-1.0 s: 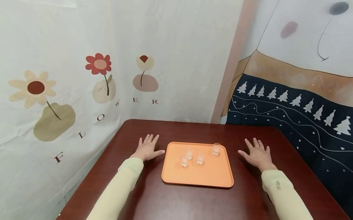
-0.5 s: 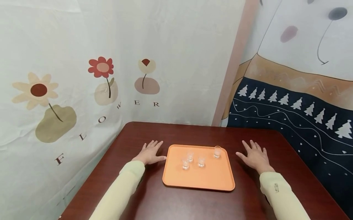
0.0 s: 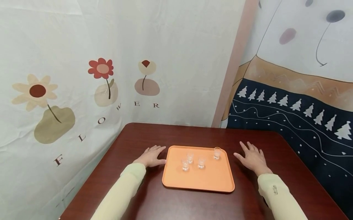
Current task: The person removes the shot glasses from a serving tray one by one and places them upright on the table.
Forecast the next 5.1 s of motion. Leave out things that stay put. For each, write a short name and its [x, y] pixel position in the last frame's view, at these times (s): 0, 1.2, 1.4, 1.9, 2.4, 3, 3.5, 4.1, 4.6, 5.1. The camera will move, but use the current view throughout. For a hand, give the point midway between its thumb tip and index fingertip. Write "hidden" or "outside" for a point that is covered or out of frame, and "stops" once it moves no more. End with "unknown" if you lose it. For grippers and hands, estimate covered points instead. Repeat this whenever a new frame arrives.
clear shot glass: [217, 154] [217, 154] [217, 154] [217, 154] [217, 154] [218, 152] [226, 146] [236, 146] [238, 148] [238, 149]
right hand: [233, 149] [219, 149] [217, 151] [213, 152] [212, 154] [213, 152] [222, 146] [232, 145] [235, 148] [235, 150]

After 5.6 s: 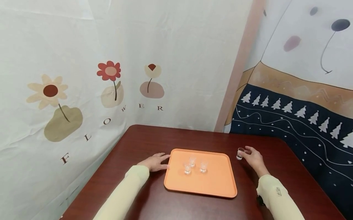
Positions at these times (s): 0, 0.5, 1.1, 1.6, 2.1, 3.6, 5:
clear shot glass: [204, 167] [204, 167] [204, 167] [204, 167] [204, 167] [210, 160] [243, 158]
right hand: [238, 149] [238, 139] [225, 140] [214, 148] [205, 159] [204, 158] [240, 157]

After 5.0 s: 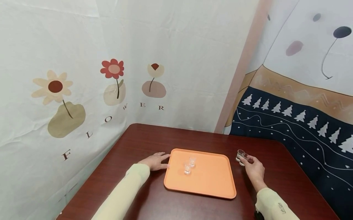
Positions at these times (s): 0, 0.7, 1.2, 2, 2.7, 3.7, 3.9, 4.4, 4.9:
right hand: [240, 158] [239, 161] [243, 156] [240, 143] [214, 149] [191, 159] [190, 160] [188, 160] [193, 158]

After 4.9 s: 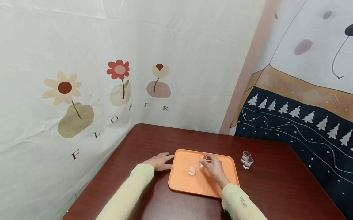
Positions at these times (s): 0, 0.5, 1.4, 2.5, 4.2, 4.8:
clear shot glass: [202, 160] [209, 159] [226, 157] [245, 165] [249, 170] [249, 170]
right hand: [197, 158] [203, 156] [221, 156] [241, 164] [249, 161] [243, 151]

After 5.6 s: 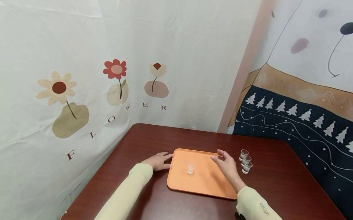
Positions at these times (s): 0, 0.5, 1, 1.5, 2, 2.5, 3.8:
clear shot glass: [190, 169] [190, 169] [191, 169] [191, 169] [201, 165] [219, 164] [249, 173]
right hand: [210, 154] [193, 162] [186, 167] [185, 166] [195, 163] [213, 162] [246, 171]

